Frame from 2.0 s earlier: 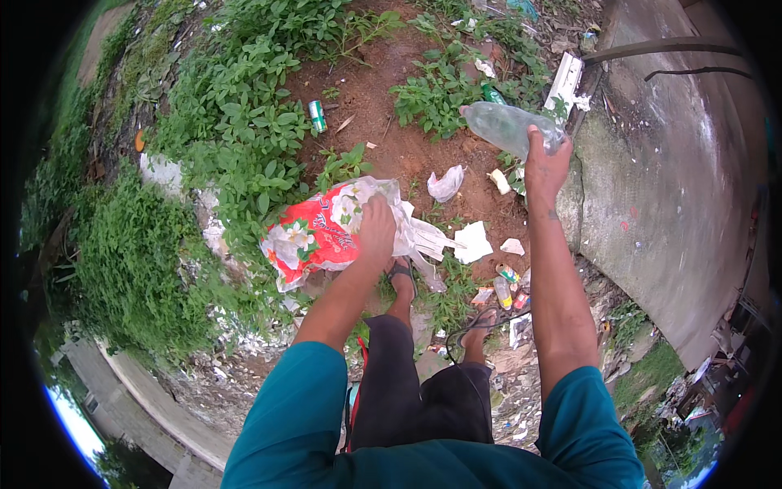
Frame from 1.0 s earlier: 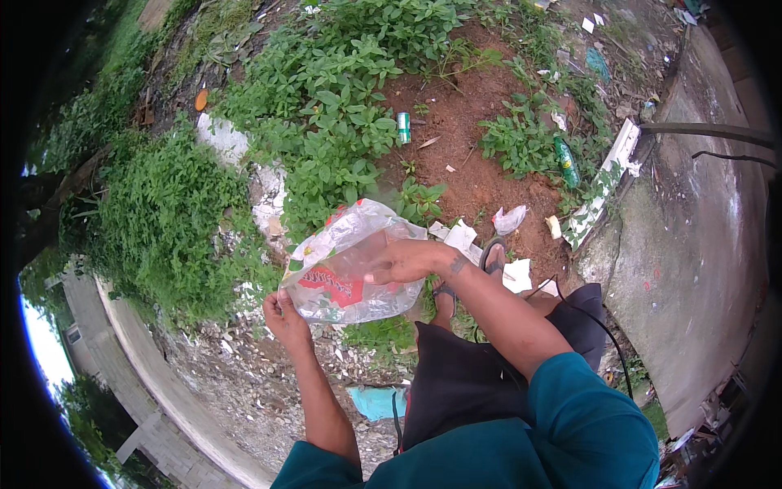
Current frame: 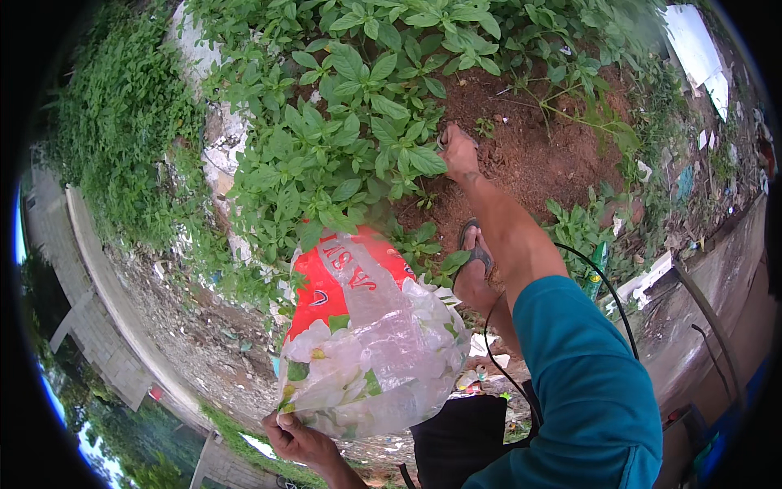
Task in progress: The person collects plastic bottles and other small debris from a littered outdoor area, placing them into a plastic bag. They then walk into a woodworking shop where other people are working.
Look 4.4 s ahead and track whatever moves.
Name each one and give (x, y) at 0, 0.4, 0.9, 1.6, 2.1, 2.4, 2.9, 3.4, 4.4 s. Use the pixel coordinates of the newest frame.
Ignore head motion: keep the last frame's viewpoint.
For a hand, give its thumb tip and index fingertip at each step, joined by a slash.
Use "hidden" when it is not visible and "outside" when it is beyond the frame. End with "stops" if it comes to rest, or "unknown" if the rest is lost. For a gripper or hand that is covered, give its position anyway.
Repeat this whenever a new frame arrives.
red and clear floral rice bag: (367, 336) (425, 299) (409, 331) (469, 314) (480, 326) (452, 323) (428, 303) (362, 310) (410, 394)
large clear plastic bottle: (380, 337) (410, 302) (405, 340) (464, 328) (455, 329) (450, 330) (420, 322) hidden hidden
green soda can: (492, 179) (548, 231) (373, 330) hidden hidden hidden hidden hidden hidden
dark green soda bottle: (595, 271) (595, 271) (595, 271) (594, 276) (456, 357) (460, 298) (441, 286) (374, 299) (413, 367)
thin wooden stick: hidden hidden hidden hidden hidden hidden (620, 272) (575, 311) outside
left hand: (279, 416)/(291, 416) (339, 323)/(328, 305) (346, 385)/(318, 361) (451, 365)/(420, 341) (448, 379)/(426, 355) (424, 387)/(397, 359) (396, 354)/(377, 342) (304, 350)/(284, 348) (331, 433)/(311, 384)
right hand: (426, 156)/(444, 137) (566, 225)/(567, 213) (611, 277)/(610, 282) (584, 302)/(592, 298) (470, 379)/(474, 352) (579, 263)/(579, 259) (611, 286)/(613, 281) (588, 311)/(573, 317) outside

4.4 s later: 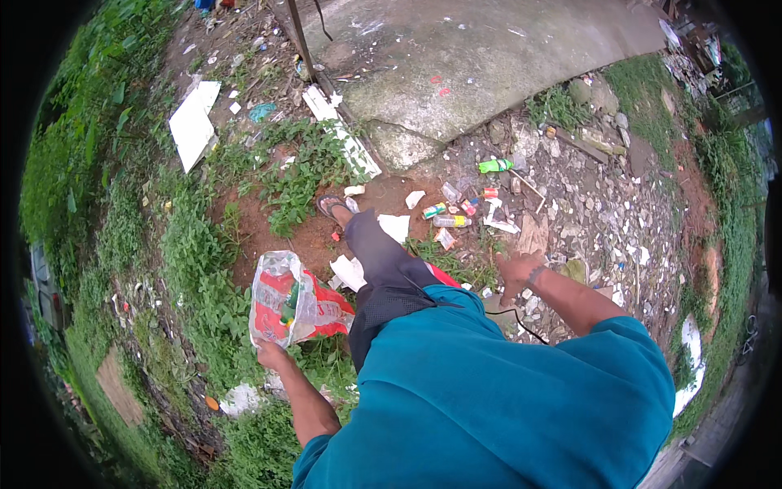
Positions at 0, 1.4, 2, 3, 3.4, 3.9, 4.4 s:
red and clear floral rice bag: (293, 303) (395, 250) (397, 237) (404, 233) (407, 232) (412, 233) (405, 232)
dark green soda bottle: (292, 301) hidden hidden (401, 237) stops
clear bottle with yellow label: (452, 221) (452, 221) (464, 218) (423, 218) stops
red and yellow tin can: (490, 193) (490, 193) (490, 193) (490, 193) (490, 193) (490, 193) (483, 171)
bright lime green bottle: (495, 165) (495, 165) (495, 165) (495, 165) (495, 165) (495, 165) (478, 173)
left hand: (254, 336)/(267, 343) (415, 261)/(402, 257) (408, 236)/(407, 237) (390, 230)/(393, 238) stops
right hand: (500, 307)/(505, 255) (445, 227)/(433, 205) (446, 225)/(438, 207) (463, 220)/(468, 209) (451, 216)/(457, 206) (494, 187)/(490, 183) (477, 173)/(481, 167)

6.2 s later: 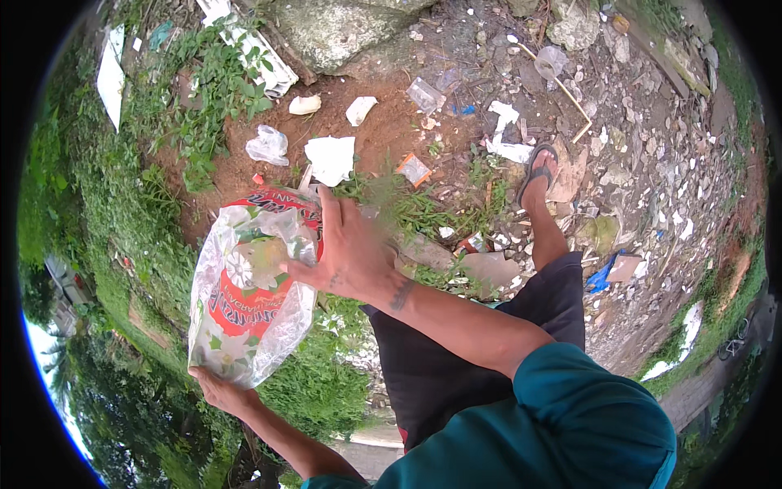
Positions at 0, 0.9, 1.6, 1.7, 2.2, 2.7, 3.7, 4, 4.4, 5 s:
red and clear floral rice bag: (254, 287) (303, 344) (330, 335) (331, 336) (307, 340) (273, 349) (317, 357) (318, 348) (296, 353) (303, 353)
bright lime green bottle: hidden hidden hidden hidden (296, 340) (268, 362) hidden hidden hidden hidden
large broken white plastic chair piece: hidden (307, 204) (307, 204) (307, 204) (285, 179) (247, 331) (332, 362) (346, 366) (302, 339) (307, 337)
long curved white plastic strip: hidden (330, 209) (330, 209) (330, 209) (330, 209) (330, 209) (330, 209) (329, 210) (261, 237) hidden
left hand: (189, 369)/(199, 352) (288, 414)/(298, 408) (298, 402)/(311, 402) (298, 402)/(311, 401) (287, 396)/(299, 390) (276, 377)/(278, 367) (318, 410)/(331, 395) (307, 412)/(323, 399) (294, 399)/(306, 385) (302, 398)/(314, 384)
right hand: (301, 251)/(325, 204) (284, 391)/(275, 380) (315, 200)/(300, 181) (321, 202)/(306, 183) (305, 188)/(300, 169) (191, 321)/(205, 302) (296, 364)/(296, 362) (350, 217)/(361, 207) (240, 223)/(244, 213) (241, 336)/(244, 331)

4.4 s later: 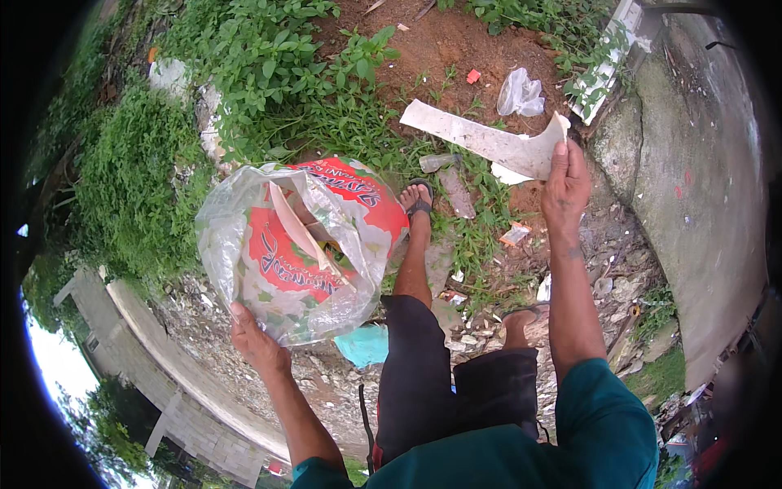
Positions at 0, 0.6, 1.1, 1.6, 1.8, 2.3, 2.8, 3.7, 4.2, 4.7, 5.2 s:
red and clear floral rice bag: (299, 248) (294, 251) (297, 234) (300, 232) (328, 204) (305, 225) (300, 216) (352, 195) (674, 176) (767, 280) (717, 221)
large broken white plastic chair piece: (299, 229) (296, 229) (242, 278) (309, 223) hidden hidden hidden hidden hidden hidden (707, 205)
small clear bottle with red cap: (439, 161) (439, 161) (433, 166) (427, 110) hidden hidden hidden hidden hidden hidden hidden
crumpled translucent white plastic bag: (520, 93) (520, 93) (520, 93) (520, 93) (520, 93) (520, 93) (448, 160) (476, 113) stops
left hand: (232, 308)/(251, 291) (237, 310)/(253, 295) (212, 303)/(215, 294) (243, 290)/(249, 277) (246, 289)/(253, 274) (229, 291)/(229, 294) (223, 280)/(219, 285) (387, 200)/(372, 200) (711, 158)/(695, 157) unknown
right hand: (557, 148)/(551, 141) (370, 181)/(374, 178) (449, 173)/(449, 163) (453, 155)/(460, 118) (375, 203)/(377, 165) (520, 115)/(546, 127) (448, 175)/(451, 175) (471, 459)/(464, 461) (438, 387)/(427, 386) (485, 416)/(483, 414) (530, 410)/(527, 408)

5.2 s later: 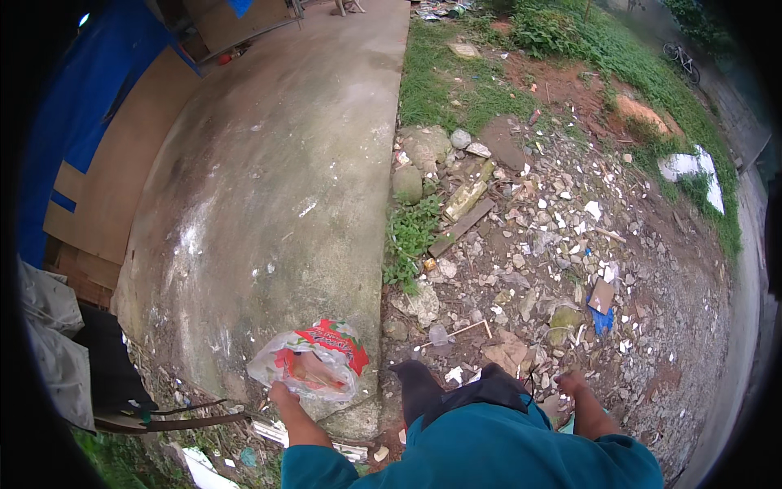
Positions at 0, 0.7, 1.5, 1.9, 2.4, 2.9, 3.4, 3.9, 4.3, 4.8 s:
red and clear floral rice bag: (312, 361) (291, 325) (320, 337) (307, 330) (279, 289) (253, 295) (246, 294) (174, 318) (152, 331) (168, 326)
large broken white plastic chair piece: (315, 370) (300, 332) (320, 335) (312, 338) (284, 299) (261, 300) (248, 295) (176, 314) (153, 329) (169, 321)
left hand: (268, 378)/(275, 384) (234, 346)/(244, 345) (292, 371)/(302, 378) (292, 356)/(299, 369) (273, 326)/(276, 333) (262, 323)/(273, 331) (237, 329)/(249, 335) (172, 331)/(181, 336) (152, 328)/(160, 330) (168, 339)/(177, 334)
right hand: (556, 381)/(556, 384) (547, 337)/(548, 341) (492, 204)/(492, 206) (435, 174)/(435, 178) (376, 133)/(377, 136) (328, 115)/(332, 120) (270, 118)/(271, 121) (204, 148)/(205, 151) (166, 184)/(168, 187) (130, 243)/(133, 243)

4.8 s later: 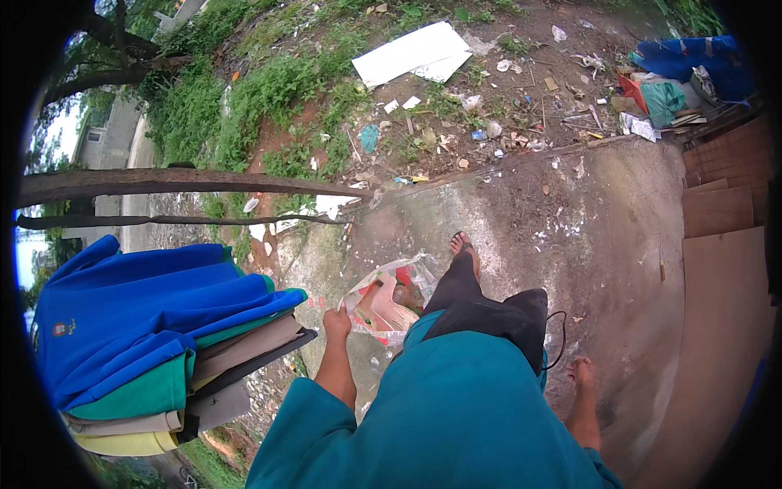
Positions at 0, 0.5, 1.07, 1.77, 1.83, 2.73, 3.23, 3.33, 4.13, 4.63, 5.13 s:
red and clear floral rice bag: (391, 300) (380, 208) (332, 106) (292, 99) (293, 100) (347, 77) (314, 86) (305, 92) (299, 86) (306, 68) (359, 7)
large broken white plastic chair piece: (387, 308) (381, 211) (342, 106) (297, 102) (298, 104) (345, 77) (323, 87) (314, 92) (306, 84) hidden hidden
rusty tin can: hidden (453, 94) (453, 94) (453, 94) (453, 94) (456, 98) (304, 92) (295, 98) (294, 95) (299, 74) hidden
small dirty bottle with yellow label: hidden hidden hidden hidden hidden hidden (353, 74) (353, 74) (340, 64) (349, 36) (361, 4)
left hand: (343, 303)/(340, 313) (330, 225)/(334, 237) (276, 125)/(283, 131) (260, 110)/(259, 115) (264, 112)/(262, 117) (324, 72)/(325, 80) (285, 81)/(289, 90) (274, 86)/(277, 96) (267, 90)/(273, 97) (276, 71)/(279, 78) outside
right hand: (579, 358)/(574, 359) (591, 261)/(587, 261) (582, 154)/(581, 156) (497, 103)/(504, 106) (486, 90)/(493, 93) (449, 100)/(457, 96) (334, 62)/(337, 60) (345, 70)/(348, 72) (343, 69)/(350, 68) (307, 50)/(310, 45) (492, 115)/(494, 124)

